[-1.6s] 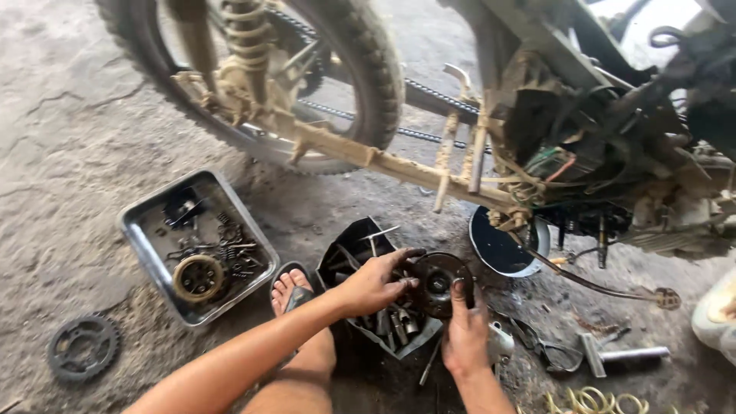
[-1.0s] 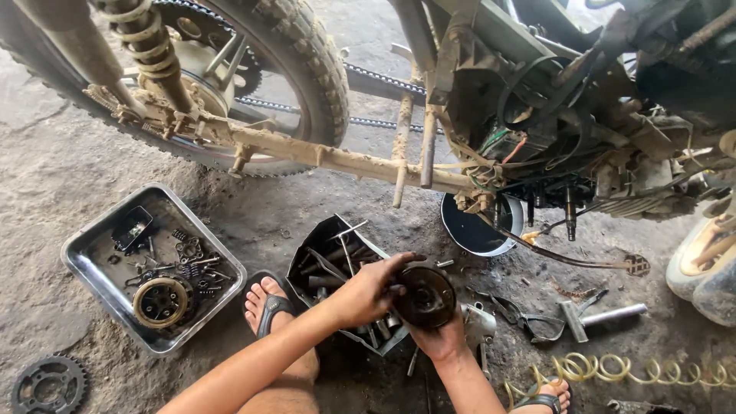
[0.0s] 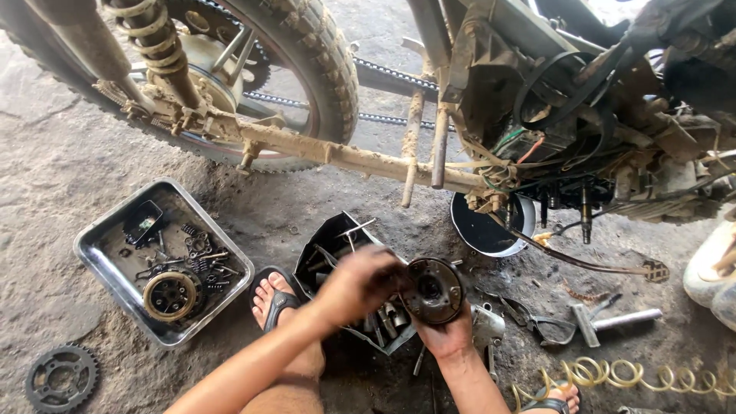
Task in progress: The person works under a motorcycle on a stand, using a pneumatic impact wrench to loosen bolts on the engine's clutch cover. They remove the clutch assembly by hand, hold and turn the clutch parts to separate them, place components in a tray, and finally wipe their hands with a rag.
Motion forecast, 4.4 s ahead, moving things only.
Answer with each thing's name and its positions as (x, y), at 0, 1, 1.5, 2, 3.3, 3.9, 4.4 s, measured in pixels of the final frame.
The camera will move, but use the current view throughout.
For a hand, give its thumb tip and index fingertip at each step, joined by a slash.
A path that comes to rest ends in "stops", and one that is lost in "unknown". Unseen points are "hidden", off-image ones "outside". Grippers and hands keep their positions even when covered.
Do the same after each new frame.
steel clutch drum with gear: (435, 293) (515, 284) (691, 341) (720, 368) outside outside (729, 371)
dark clutch shoe assembly: (430, 289) (477, 275) (574, 306) (627, 344) (592, 327) (575, 322) (579, 325)
left hand: (385, 290)/(395, 263) (475, 240)/(484, 253) (547, 272)/(601, 270) (604, 316)/(641, 296) (549, 270)/(624, 291) (532, 271)/(601, 287) (543, 274)/(607, 287)
right hand: (453, 281)/(431, 266) (538, 273)/(524, 253) outside outside outside outside outside

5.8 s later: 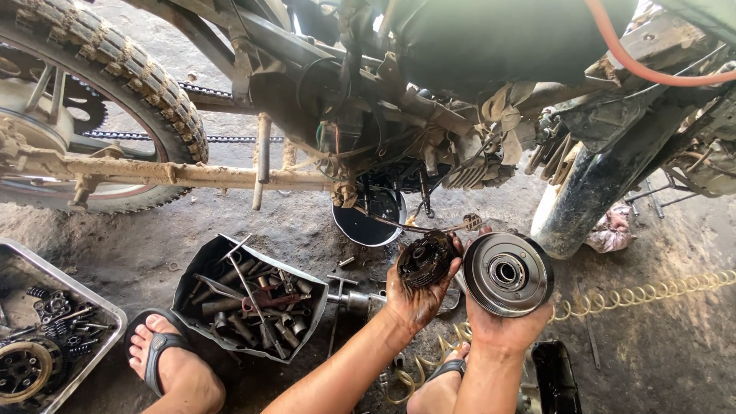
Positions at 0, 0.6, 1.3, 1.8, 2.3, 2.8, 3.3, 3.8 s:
steel clutch drum with gear: (507, 274) (486, 279) (476, 276) (485, 278) (503, 278) (486, 276) (486, 276) (497, 277)
dark clutch shoe assembly: (425, 261) (427, 266) (423, 265) (424, 262) (412, 285) (450, 317) (451, 317) (412, 289)
left hand: (402, 242)/(443, 232) (407, 252)/(446, 241) (401, 249)/(447, 243) (400, 244)/(436, 239) (411, 278)/(435, 267) (459, 342)/(476, 307) (464, 345)/(476, 307) (406, 254)/(436, 264)
right hand: (549, 271)/(519, 239) (528, 275)/(494, 240) (520, 274)/(483, 237) (531, 278)/(503, 240) (540, 274)/(514, 245) (520, 266)/(490, 242) (523, 269)/(489, 245) (536, 267)/(503, 240)

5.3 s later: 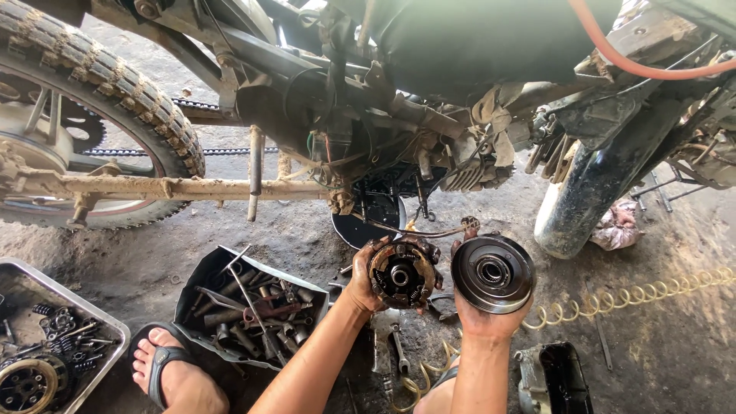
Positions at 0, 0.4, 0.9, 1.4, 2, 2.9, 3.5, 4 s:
steel clutch drum with gear: (492, 273) (492, 273) (438, 272) (437, 266) (675, 295) (490, 391) outside outside
dark clutch shoe assembly: (400, 276) (394, 278) (406, 283) (407, 260) (624, 278) (480, 392) hidden hidden
pneumatic impact wrench: (384, 324) (384, 324) (384, 324) (384, 324) (384, 324) (384, 324) (384, 324) (398, 298)
left hand: (382, 237)/(411, 243) (356, 247)/(397, 247) (387, 258)/(420, 258) (395, 250)/(415, 234) (621, 321)/(619, 235) (467, 392)/(465, 369) (340, 272)/(340, 273) (325, 274)/(325, 275)
right hand: (528, 264)/(502, 239) (534, 269)/(501, 238) (439, 254)/(447, 253) (435, 260)/(449, 252) (679, 278)/(670, 261) (481, 392)/(495, 385) outside (368, 364)/(384, 341)

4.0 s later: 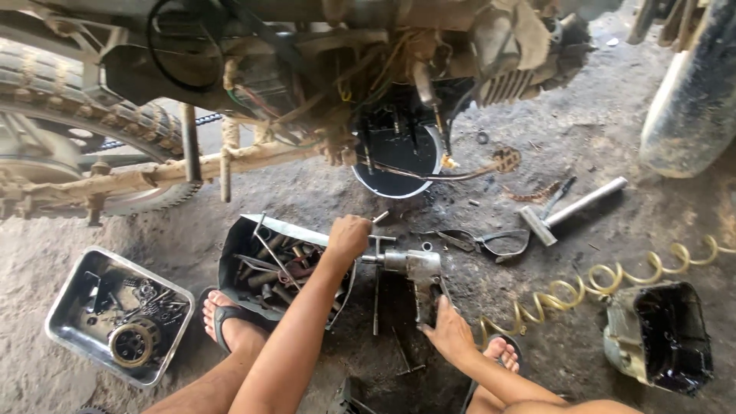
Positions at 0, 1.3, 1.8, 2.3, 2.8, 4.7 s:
pneumatic impact wrench: (423, 269) (491, 265) (493, 270) stops
combination wrench: (440, 282) (440, 282) (440, 282) (433, 285) (423, 306) hidden
oily cut plastic container: (660, 338) (660, 338) (660, 338) (660, 338) (660, 338) (668, 315)
left hand: (361, 236)/(363, 237) (372, 222)/(372, 225) (386, 236)/(384, 230) (372, 280)/(369, 279) (385, 281)/(380, 283) (299, 272)/(308, 263)
right hand: (421, 324)/(438, 300) (504, 316)/(508, 307) (496, 317)/(515, 293) (439, 308)/(445, 304) (423, 319)/(424, 309) (647, 387)/(637, 397)

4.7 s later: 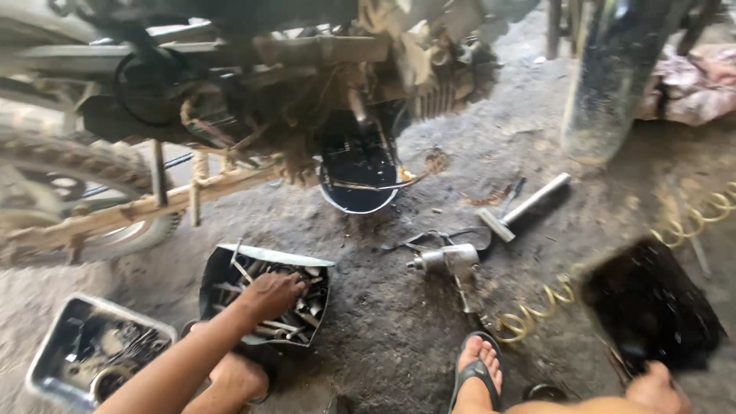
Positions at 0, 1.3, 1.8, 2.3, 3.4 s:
oily cut plastic container: (650, 308) (497, 174) stops
pink rag: (690, 86) (690, 86) (707, 117) (694, 127) (686, 154)
right hand: (643, 385)/(637, 397) (651, 184)/(654, 155) (614, 151)/(615, 145) (606, 197)/(626, 175) (712, 194)/(700, 193)

